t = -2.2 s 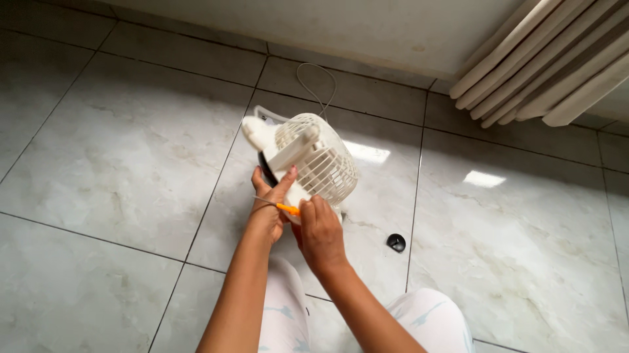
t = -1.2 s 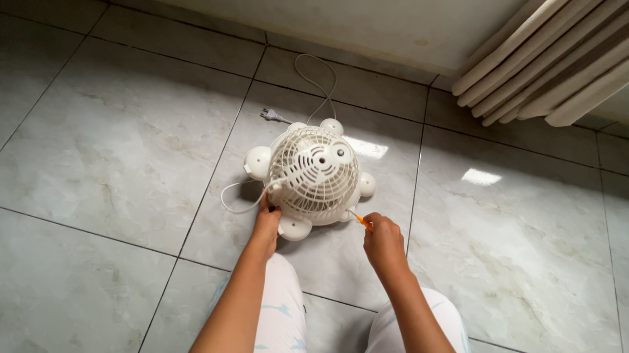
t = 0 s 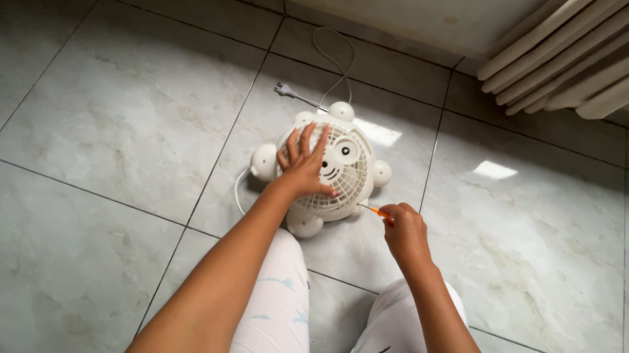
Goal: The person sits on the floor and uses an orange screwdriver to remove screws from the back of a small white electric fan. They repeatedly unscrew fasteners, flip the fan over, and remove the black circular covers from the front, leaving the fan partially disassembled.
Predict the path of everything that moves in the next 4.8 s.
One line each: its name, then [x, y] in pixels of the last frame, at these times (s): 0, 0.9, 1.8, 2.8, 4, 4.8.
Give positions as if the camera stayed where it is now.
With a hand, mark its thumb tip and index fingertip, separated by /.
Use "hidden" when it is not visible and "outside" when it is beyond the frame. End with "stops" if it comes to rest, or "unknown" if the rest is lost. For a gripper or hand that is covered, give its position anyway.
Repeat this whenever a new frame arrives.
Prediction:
orange screwdriver: [380, 213] [374, 209] [369, 209] [362, 211] hidden [377, 206]
left hand: [335, 202]/[329, 127] [338, 210]/[312, 137] [338, 209]/[312, 137] [333, 211]/[317, 140] [369, 215]/[376, 212] [376, 205]/[379, 201]
right hand: [387, 221]/[382, 211] [379, 211]/[373, 206] [368, 211]/[378, 213] [362, 207]/[368, 211] [363, 199]/[372, 172] [390, 212]/[393, 208]

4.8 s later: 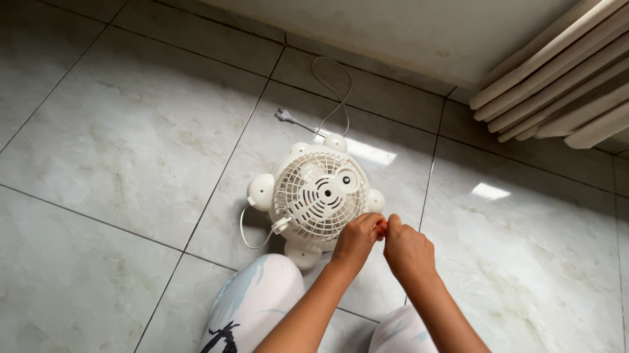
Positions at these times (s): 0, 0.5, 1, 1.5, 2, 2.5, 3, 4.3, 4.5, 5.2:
orange screwdriver: [379, 229] [369, 231] [366, 237] [355, 238] [353, 240] [321, 281] [344, 310] [357, 240] [354, 240] hidden
left hand: [378, 229]/[382, 225] [366, 231]/[367, 231] [370, 237]/[360, 231] [355, 242]/[354, 235] [333, 223]/[331, 178] [337, 230]/[333, 178] [338, 227]/[328, 175] [342, 225]/[333, 174] [342, 224]/[333, 173] [356, 241]/[362, 225]
right hand: [392, 236]/[395, 232] [377, 232]/[374, 223] [384, 239]/[377, 229] [356, 244]/[365, 233] [364, 245]/[361, 239] [370, 258]/[365, 256] [343, 294]/[348, 299] [372, 245]/[361, 239] [367, 242]/[360, 239] [346, 214]/[362, 183]

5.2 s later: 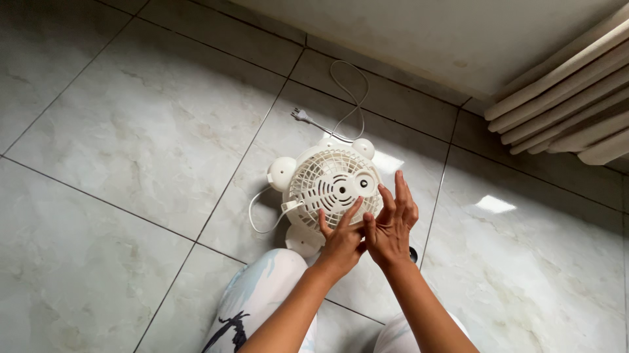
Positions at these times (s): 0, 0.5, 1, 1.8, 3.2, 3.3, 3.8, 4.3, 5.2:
small white electric fan: [332, 192] [333, 191] [334, 192] [336, 188] [332, 189] [334, 188] [331, 191] [329, 190] [377, 155]
orange screwdriver: hidden hidden [381, 228] [381, 234] [388, 235] [391, 235] [411, 233] [372, 270] [409, 246]
left hand: [370, 240]/[377, 225] [376, 229]/[375, 228] [374, 231]/[373, 225] [374, 241]/[373, 231] [375, 233]/[366, 228] [376, 233]/[371, 226] [346, 249]/[344, 247] [325, 228]/[317, 223] [378, 196]/[357, 184]
right hand: [364, 212]/[381, 183] [375, 219]/[389, 234] [378, 226]/[385, 234] [385, 236]/[372, 225] [367, 224]/[390, 238] [369, 223]/[387, 240] [408, 231]/[402, 222] [381, 272]/[379, 270] [369, 205]/[357, 193]

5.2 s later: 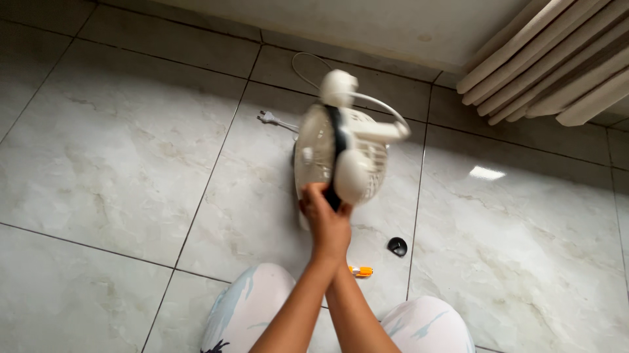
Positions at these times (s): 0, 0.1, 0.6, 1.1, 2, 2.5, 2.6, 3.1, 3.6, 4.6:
small white electric fan: [341, 152] [345, 167] [364, 178] [370, 184] [377, 167] [369, 151] [359, 149] [365, 155] [345, 148] [332, 187]
orange screwdriver: [356, 272] [356, 272] [356, 272] [356, 272] [356, 272] [356, 272] [356, 272] [356, 272] [342, 271] [400, 235]
left hand: [347, 197]/[324, 187] [322, 204]/[328, 194] [380, 221]/[384, 210] [384, 220]/[380, 177] [326, 209]/[335, 175] [338, 211]/[317, 178] [345, 214]/[316, 185] [356, 188]/[329, 179] [318, 153]/[299, 159] [345, 235]/[344, 237]
right hand: [342, 206]/[330, 193] [347, 212]/[334, 197] [355, 217]/[339, 204] [357, 227]/[342, 216] [364, 224]/[354, 221] [364, 199]/[369, 203] [365, 193]/[375, 197] [380, 192]/[384, 178] [342, 272]/[345, 261] [390, 237]/[388, 232]

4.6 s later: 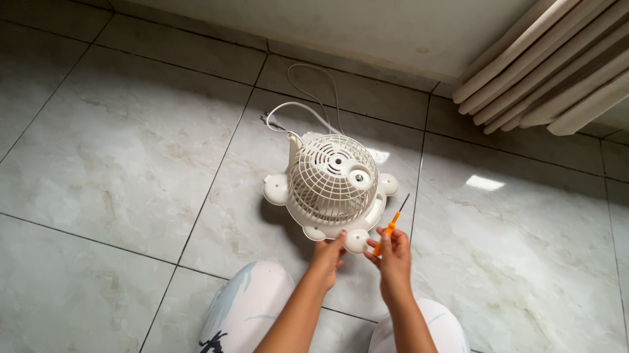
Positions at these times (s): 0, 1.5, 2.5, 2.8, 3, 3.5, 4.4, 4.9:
orange screwdriver: [390, 227] [277, 222] [274, 228] [279, 225] [274, 226] [268, 234] [307, 236] [313, 239]
left hand: [342, 234]/[341, 237] [333, 237]/[335, 237] [333, 240]/[334, 240] [334, 240]/[336, 240] [333, 240]/[335, 241] [326, 238]/[323, 229] [343, 233]/[338, 225] [345, 234]/[344, 228]
right hand: [385, 236]/[384, 231] [344, 222]/[333, 213] [342, 223]/[327, 209] [356, 226]/[332, 207] [352, 227]/[325, 212] [344, 227]/[315, 200] [337, 226]/[343, 226] [349, 235]/[341, 230]

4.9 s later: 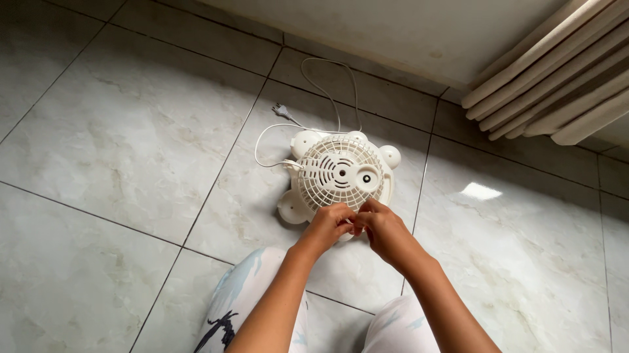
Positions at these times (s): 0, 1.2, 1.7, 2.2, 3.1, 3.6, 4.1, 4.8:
small white electric fan: [340, 180] [339, 183] [337, 182] [337, 183] [338, 184] [338, 183] [341, 179] [333, 146]
orange screwdriver: [354, 225] [362, 228] [356, 224] [349, 224] [340, 222] [357, 271] [352, 257] [352, 257]
left hand: [356, 229]/[355, 223] [337, 231]/[342, 236] [341, 230]/[344, 231] [343, 231]/[345, 231] [340, 231]/[342, 229] [340, 229]/[332, 225] [303, 197]/[306, 195] [316, 159]/[301, 156]
right hand: [363, 229]/[356, 224] [365, 233]/[366, 225] [362, 226]/[366, 223] [356, 229]/[360, 228] [352, 227]/[353, 228] [365, 260]/[379, 263] [389, 224]/[388, 220] [365, 186]/[357, 176]

